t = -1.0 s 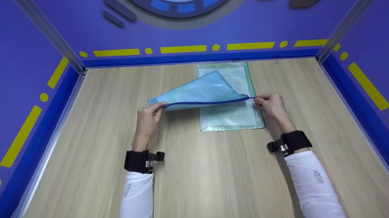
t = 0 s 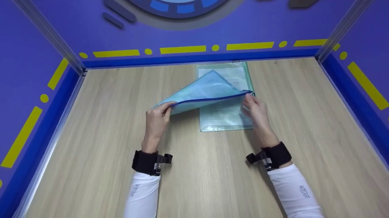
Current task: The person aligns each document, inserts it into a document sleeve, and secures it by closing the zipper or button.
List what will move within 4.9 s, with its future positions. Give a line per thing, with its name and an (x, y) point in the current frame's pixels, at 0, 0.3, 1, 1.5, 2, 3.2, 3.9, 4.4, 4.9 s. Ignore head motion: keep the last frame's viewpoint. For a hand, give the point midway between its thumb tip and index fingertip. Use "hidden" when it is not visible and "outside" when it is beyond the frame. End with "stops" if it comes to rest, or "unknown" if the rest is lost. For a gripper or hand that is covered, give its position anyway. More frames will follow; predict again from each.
blue zippered document sleeve: (204, 93) (206, 94) (208, 98) (215, 95) (210, 93) (181, 103) (180, 106) (177, 105) (167, 102)
left hand: (177, 107) (188, 112) (212, 128) (196, 117) (177, 109) (155, 117) (169, 124) (178, 130) (168, 126)
right hand: (250, 97) (239, 101) (226, 112) (233, 107) (233, 104) (211, 113) (198, 125) (189, 142) (181, 136)

